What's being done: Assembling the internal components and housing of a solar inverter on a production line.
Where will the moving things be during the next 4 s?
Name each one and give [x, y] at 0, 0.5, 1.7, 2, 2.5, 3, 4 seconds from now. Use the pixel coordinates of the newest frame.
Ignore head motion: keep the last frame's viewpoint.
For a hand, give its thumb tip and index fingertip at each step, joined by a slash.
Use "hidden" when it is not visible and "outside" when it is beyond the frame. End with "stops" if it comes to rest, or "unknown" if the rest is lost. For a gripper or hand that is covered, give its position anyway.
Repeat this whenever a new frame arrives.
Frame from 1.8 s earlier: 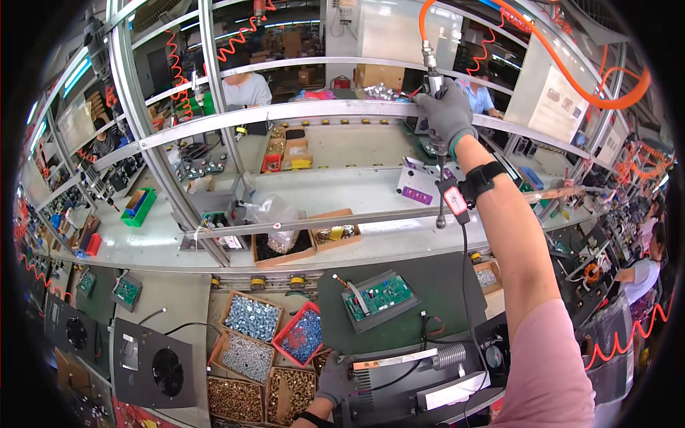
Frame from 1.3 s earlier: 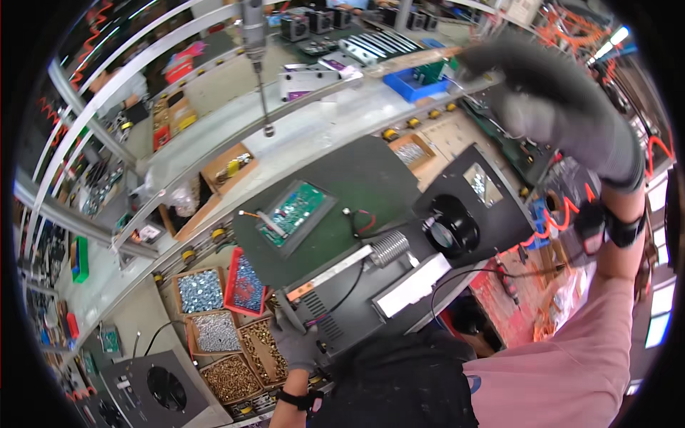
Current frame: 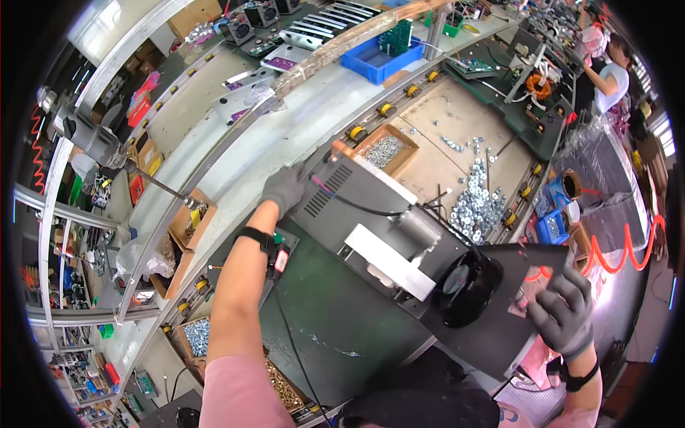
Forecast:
dark grey inverter housing with fan: [412, 262] [425, 281] hidden hidden hidden hidden hidden
left hand: [306, 184]/[302, 167] [330, 314]/[328, 291] outside/[484, 425] outside outside outside outside
right hand: [540, 313]/[538, 302] [491, 317]/[507, 289] outside outside outside outside outside

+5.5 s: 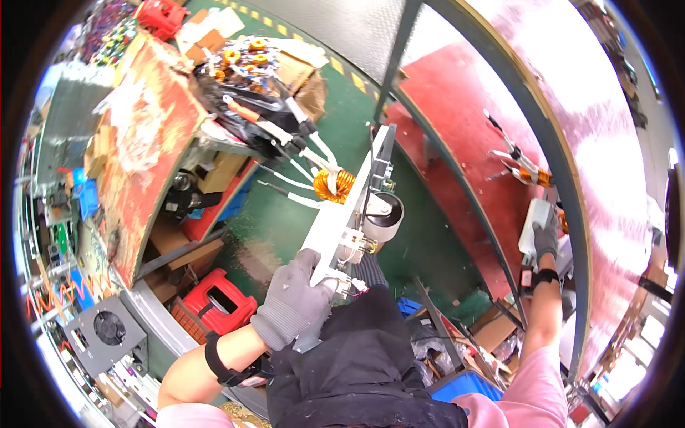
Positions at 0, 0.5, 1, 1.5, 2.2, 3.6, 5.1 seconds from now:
metal mounting plate with components: [351, 219] [259, 244] [270, 243] [250, 249] [93, 404] [101, 390] [111, 351]
metal mounting plate with components: [538, 219] [534, 203] [520, 202] [518, 206] hidden hidden hidden
left hand: [325, 282]/[314, 264] [231, 293]/[227, 285] [239, 287]/[232, 285] [225, 291]/[218, 285] unknown
right hand: [538, 224]/[555, 210] [513, 222]/[538, 212] [485, 234]/[518, 213] [401, 233]/[408, 207] [155, 308]/[127, 292] [91, 367]/[95, 377] [110, 327]/[111, 333]

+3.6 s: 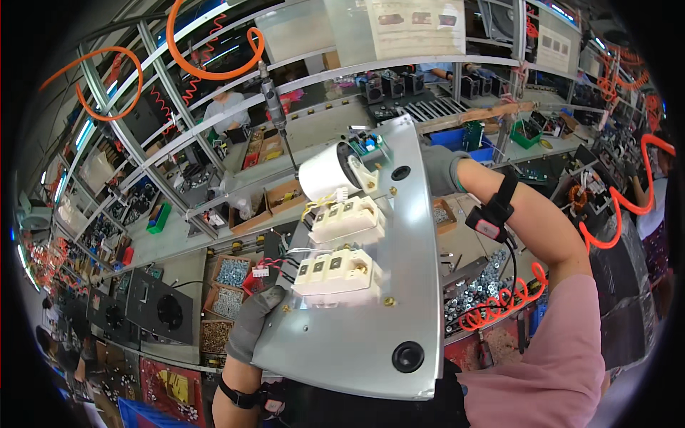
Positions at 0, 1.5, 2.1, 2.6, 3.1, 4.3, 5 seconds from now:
metal mounting plate with components: [359, 257] [399, 251] [399, 247] [382, 257] [364, 247] stops
red and grey pneumatic screwdriver: [485, 351] hidden hidden hidden hidden [476, 373] [366, 395]
left hand: [274, 292]/[289, 286] [380, 304]/[371, 285] [386, 308]/[382, 294] [360, 310]/[357, 302] [231, 350]/[225, 342] [297, 361]/[304, 358] [333, 349]/[340, 358]
right hand: [399, 198]/[381, 185] [420, 216]/[412, 205] [414, 195]/[414, 206] [407, 208]/[413, 206] [401, 160]/[393, 144] [481, 365]/[476, 361] [361, 412]/[380, 406]

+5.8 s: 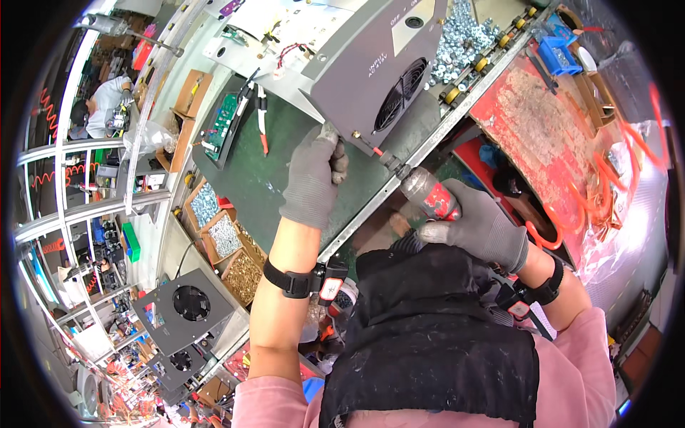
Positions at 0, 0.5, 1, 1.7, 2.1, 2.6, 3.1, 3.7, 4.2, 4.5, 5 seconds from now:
dark grey inverter housing with fan: [380, 75] [380, 75] [380, 75] [380, 75] [380, 75] [380, 75] [380, 75] [400, 76] [331, 62] outside outside
metal mounting plate with components: [280, 34] [280, 34] [280, 34] [280, 34] [280, 34] [280, 34] [280, 34] [281, 39] [242, 38] [294, 42] [273, 102]
red and grey pneumatic screwdriver: [431, 195] [431, 189] [488, 199] [529, 141] [511, 86] [509, 80] [521, 99] hidden hidden hidden outside
grey panel with green circuit board: [224, 124] [224, 124] [224, 124] [224, 124] [224, 124] [224, 124] [224, 124] [223, 128] [205, 142] [182, 208] [182, 208]
small brass screw: hidden [347, 180] [410, 155] [453, 106] [452, 60] [432, 40] hidden hidden hidden hidden hidden
left hand: [331, 126]/[339, 133] [346, 179]/[350, 165] [407, 149]/[415, 145] [444, 99]/[454, 103] [430, 82]/[431, 93] [408, 120]/[413, 120] [381, 160]/[385, 159] [232, 170]/[239, 171] [201, 164]/[195, 167] [236, 105]/[238, 107] [254, 226]/[263, 221]
right hand: [421, 235]/[436, 203] [428, 224]/[445, 202] [483, 238]/[490, 206] [527, 174]/[516, 160] [504, 118]/[498, 112] [500, 109]/[503, 103] [519, 121]/[521, 99] [508, 19]/[483, 19] outside outside outside

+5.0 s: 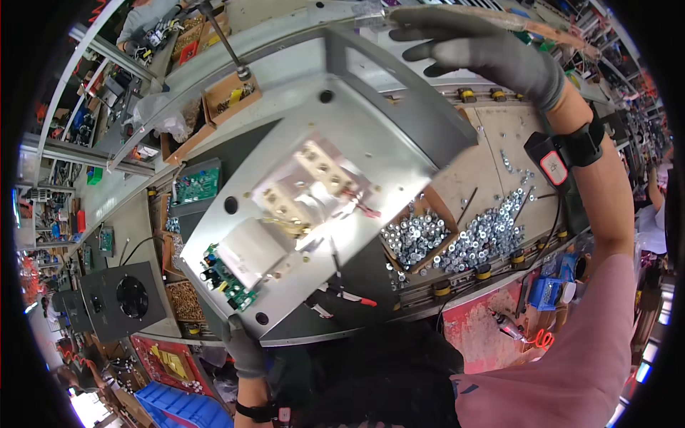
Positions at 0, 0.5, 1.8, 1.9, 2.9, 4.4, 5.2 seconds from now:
dark grey inverter housing with fan: [391, 118] [271, 197] [205, 268] stops
metal mounting plate with components: [305, 203] [233, 249] [185, 281] [184, 282] [179, 287] [229, 284] [226, 288]
cardboard box of silver nuts: [415, 231] [410, 228] [381, 270] stops
left hand: [233, 313]/[240, 307] [280, 354]/[291, 341] [239, 303]/[232, 291] [238, 300]/[231, 288] [219, 286]/[209, 263] [257, 305]/[265, 287] [271, 308]/[267, 286]
right hand: [454, 56]/[411, 18] [414, 212]/[416, 202] [280, 348]/[277, 356] [278, 349]/[279, 362] [272, 352]/[274, 364] [333, 335]/[314, 325] [305, 328]/[305, 322]

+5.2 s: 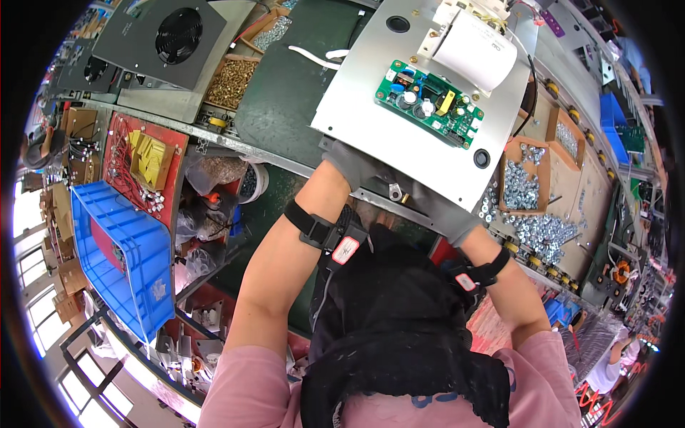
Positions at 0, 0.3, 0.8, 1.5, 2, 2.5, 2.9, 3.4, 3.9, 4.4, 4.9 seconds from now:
red and black wire with ring terminals: hidden hidden hidden hidden [156, 184] [30, 189] [99, 124] [111, 48] outside [278, 192] [335, 189]
left hand: [399, 135]/[403, 114] [413, 148]/[413, 116] [414, 158]/[422, 134] [236, 164]/[238, 160] [164, 180]/[166, 187] [36, 194]/[40, 188] [97, 160]/[98, 151] [161, 108]/[217, 68] [155, 159]/[166, 167] [285, 195]/[315, 192] [354, 196]/[373, 204]
right hand: [418, 185]/[421, 178] [419, 192]/[414, 197] [440, 183]/[445, 168] [398, 218]/[392, 204] [281, 143]/[287, 138] [219, 126]/[225, 117] [114, 150]/[94, 127] unknown

